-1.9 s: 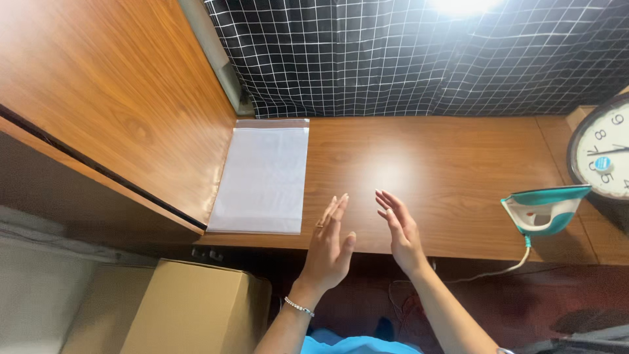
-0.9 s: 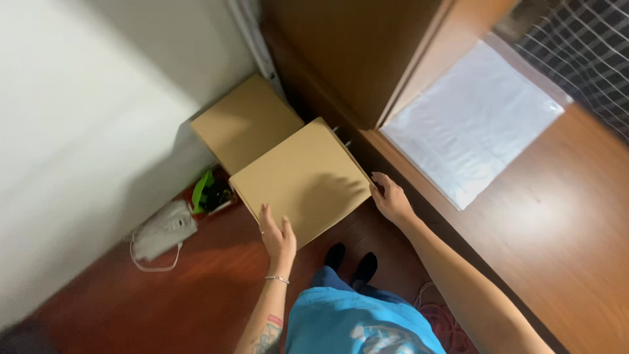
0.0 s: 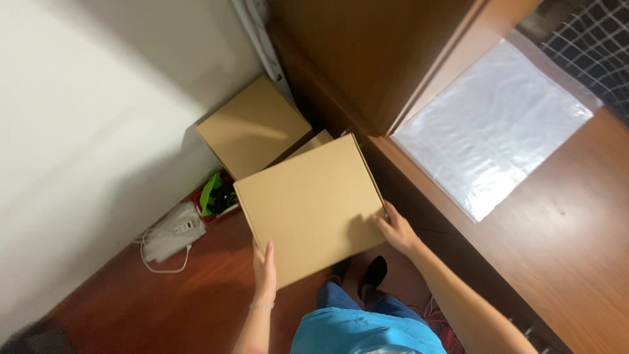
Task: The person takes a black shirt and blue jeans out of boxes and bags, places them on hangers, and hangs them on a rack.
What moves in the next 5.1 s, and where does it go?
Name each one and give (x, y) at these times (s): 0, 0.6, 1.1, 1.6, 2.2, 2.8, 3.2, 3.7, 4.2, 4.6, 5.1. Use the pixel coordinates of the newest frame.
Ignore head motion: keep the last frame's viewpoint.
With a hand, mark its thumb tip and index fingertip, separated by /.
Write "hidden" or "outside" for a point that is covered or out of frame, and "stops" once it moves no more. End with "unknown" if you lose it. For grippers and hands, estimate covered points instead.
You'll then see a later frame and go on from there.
cardboard box with hinged lid: (310, 208) (464, 221) (607, 229) (625, 223) outside outside outside outside outside outside outside
left hand: (271, 241)/(257, 233) (415, 213)/(400, 185) (587, 198)/(580, 174) (588, 185)/(578, 166) (590, 205)/(566, 186) (590, 204)/(565, 184) (592, 200)/(556, 182) (553, 220)/(586, 199) (564, 217)/(583, 212) outside outside
right hand: (375, 214)/(387, 201) (548, 301)/(559, 286) outside outside outside outside outside outside outside outside outside

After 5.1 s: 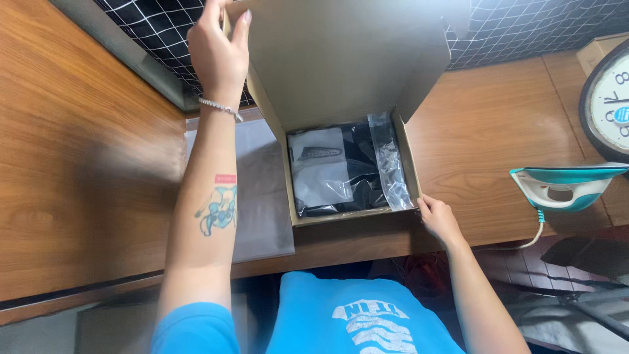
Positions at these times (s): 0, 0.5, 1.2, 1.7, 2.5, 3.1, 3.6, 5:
cardboard box with hinged lid: (346, 133) (348, 112) (358, 123) stops
clear plastic zip bag: (349, 167) (349, 167) (344, 166) (350, 160) (334, 157) (365, 165) (366, 173) (367, 175)
black T-shirt with photo print: (339, 170) (339, 170) (336, 168) (340, 166) (329, 167) (360, 164) stops
left hand: (247, 16)/(234, 6) (260, 29)/(230, 11) (260, 129)/(226, 112) (327, 177)/(330, 168) (356, 119)/(362, 118) (359, 166)/(365, 164) (346, 177)/(352, 174) (350, 187)/(351, 186)
right hand: (420, 199)/(413, 200) (384, 188)/(388, 180) (387, 163)/(392, 167) (386, 149)/(386, 162) (374, 161)/(392, 139) (371, 191)/(370, 176) (408, 173)/(405, 175) (420, 166)/(415, 173)

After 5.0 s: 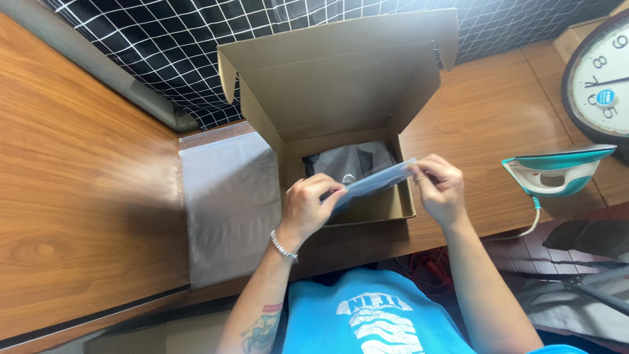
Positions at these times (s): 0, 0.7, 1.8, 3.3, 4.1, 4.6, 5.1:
clear plastic zip bag: (359, 179) (353, 181) (356, 191) (338, 179) (316, 197) (285, 206) (321, 218)
black T-shirt with photo print: (352, 172) (348, 173) (354, 182) (336, 191) (226, 210) (53, 256) (120, 252)
left hand: (343, 192)/(344, 191) (302, 199)/(301, 187) (348, 200)/(348, 200) (343, 165)/(339, 171) (166, 189)/(162, 179) outside (13, 215)/(39, 218)
right hand: (409, 166)/(405, 173) (430, 154)/(422, 160) (386, 196)/(402, 180) (409, 164)/(414, 153) (381, 169)/(379, 175) (352, 192)/(341, 192) (360, 187)/(362, 170)

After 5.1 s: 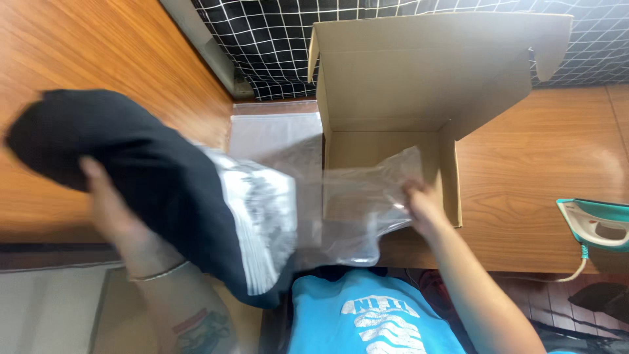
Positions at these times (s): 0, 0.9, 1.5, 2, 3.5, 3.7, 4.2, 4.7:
clear plastic zip bag: (354, 211) (338, 179) (265, 192) stops
black T-shirt with photo print: (177, 192) (295, 193) (387, 178) (416, 198) (393, 311) outside outside outside
left hand: (103, 134)/(116, 142) (268, 165)/(268, 151) (376, 152)/(371, 151) (384, 170)/(382, 152) (383, 305)/(378, 305) outside outside unknown
right hand: (404, 190)/(410, 174) (329, 198)/(333, 202) (406, 202)/(417, 163) (439, 181)/(443, 176) (415, 273)/(396, 251) (414, 335)/(431, 311) outside outside

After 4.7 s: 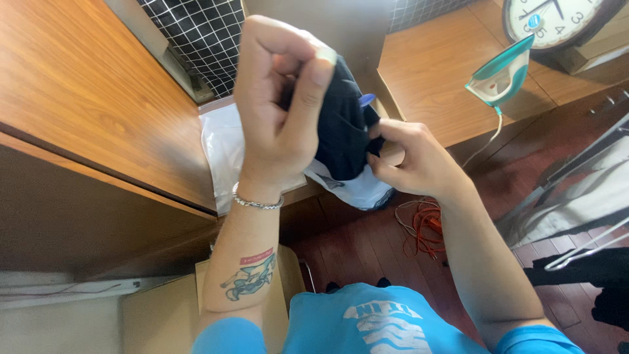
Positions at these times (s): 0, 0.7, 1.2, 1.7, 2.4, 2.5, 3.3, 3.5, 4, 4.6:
black T-shirt with photo print: (346, 138) (417, 92) (374, 185) (381, 216) (449, 312) (460, 325) (518, 337) (486, 320) (454, 324) (465, 310)
white wire hanger: (590, 246) (590, 246) (590, 246) (590, 246) (590, 246) (590, 246) (590, 246) (590, 246) outside (575, 286)
left hand: (321, 61)/(314, 57) (228, 29)/(248, 46) (307, 124)/(318, 134) (336, 192)/(310, 188) (440, 307)/(413, 278) (457, 311)/(426, 283) (505, 320)/(475, 302) (502, 313)/(475, 298) (476, 305)/(448, 295) (474, 286)/(458, 278)
right hand: (376, 155)/(371, 146) (572, 52)/(569, 41) (427, 145)/(459, 147) (427, 211)/(459, 232) (513, 332)/outside (519, 336)/outside (610, 324)/(617, 326) outside outside (627, 298)/(606, 296)

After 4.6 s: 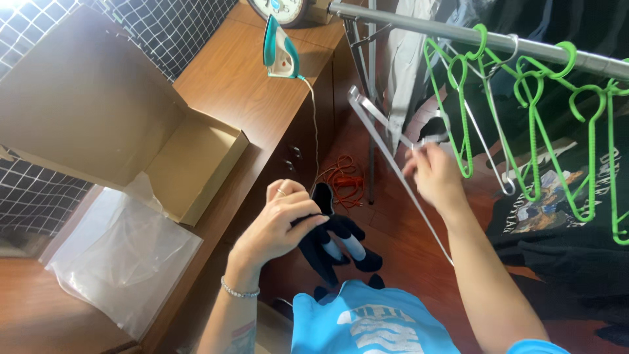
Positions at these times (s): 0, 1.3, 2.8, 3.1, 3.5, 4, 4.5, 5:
black T-shirt with photo print: (336, 241) (314, 234) (326, 214) (320, 207) (321, 209) (320, 225) (381, 232) (407, 177)
white wire hanger: (403, 162) (332, 177) (327, 174) (323, 171) (316, 169) (318, 170) (375, 154) (427, 82)
left hand: (328, 220)/(318, 223) (253, 207)/(253, 208) (296, 183)/(293, 184) (284, 180)/(283, 181) (288, 178)/(290, 173) (297, 170)/(290, 174) (353, 151)/(356, 141) (325, 185)/(331, 172)
right hand: (419, 148)/(413, 155) (373, 169)/(371, 187) (370, 177)/(364, 156) (389, 175)/(385, 169) (391, 169)/(393, 171) (403, 183)/(415, 197) (423, 221)/(395, 203) (417, 119)/(407, 116)

